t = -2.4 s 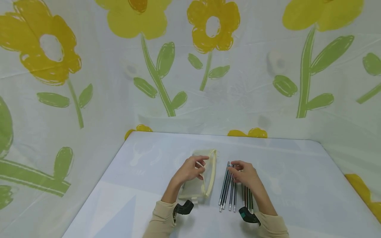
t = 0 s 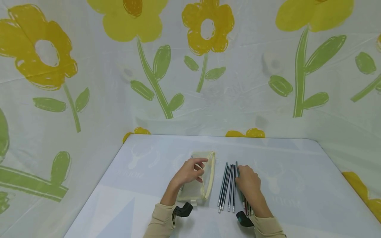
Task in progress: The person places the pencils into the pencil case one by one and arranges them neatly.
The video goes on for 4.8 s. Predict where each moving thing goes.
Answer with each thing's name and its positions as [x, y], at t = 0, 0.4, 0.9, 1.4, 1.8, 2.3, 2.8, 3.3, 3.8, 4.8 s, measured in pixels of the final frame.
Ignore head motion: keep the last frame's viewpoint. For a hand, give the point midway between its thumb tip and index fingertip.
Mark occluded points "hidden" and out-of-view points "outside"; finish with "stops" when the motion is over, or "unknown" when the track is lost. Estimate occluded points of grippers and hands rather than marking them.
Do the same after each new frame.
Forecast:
green striped pencil: [240, 186] [241, 186] [241, 184] [236, 184] [235, 182] [227, 181] [216, 180] [213, 178] [211, 177] hidden
right hand: [237, 174] [237, 174] [237, 173] [234, 171] [233, 169] [225, 170] [214, 168] [213, 166] stops

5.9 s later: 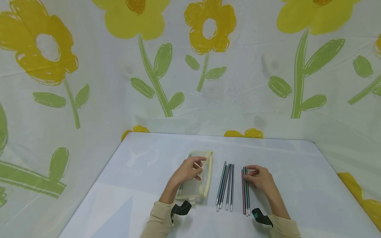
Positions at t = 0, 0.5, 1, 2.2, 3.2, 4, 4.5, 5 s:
dark striped pencil: [248, 190] [250, 191] [250, 190] [252, 190] [252, 188] [240, 187] [224, 184] [215, 181]
right hand: [246, 173] [252, 174] [250, 175] [252, 178] [251, 176] [237, 174] [220, 172] [212, 167]

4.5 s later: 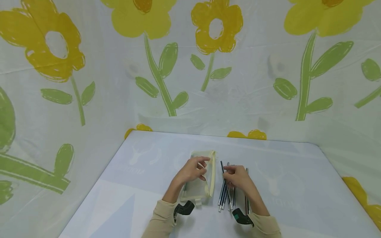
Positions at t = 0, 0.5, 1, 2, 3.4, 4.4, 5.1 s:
dark striped pencil: [227, 185] [218, 181] [213, 177] hidden hidden hidden hidden
right hand: [223, 173] [215, 167] [213, 163] [244, 175] [250, 179] [250, 178] [248, 177]

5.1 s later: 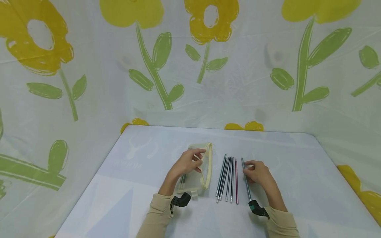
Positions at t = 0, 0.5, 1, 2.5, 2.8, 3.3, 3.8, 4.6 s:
green striped pencil: [246, 181] [237, 179] [218, 173] hidden hidden hidden hidden hidden
right hand: [245, 169] [235, 165] [216, 160] [212, 156] [222, 162] [235, 168] [236, 171] [237, 171]

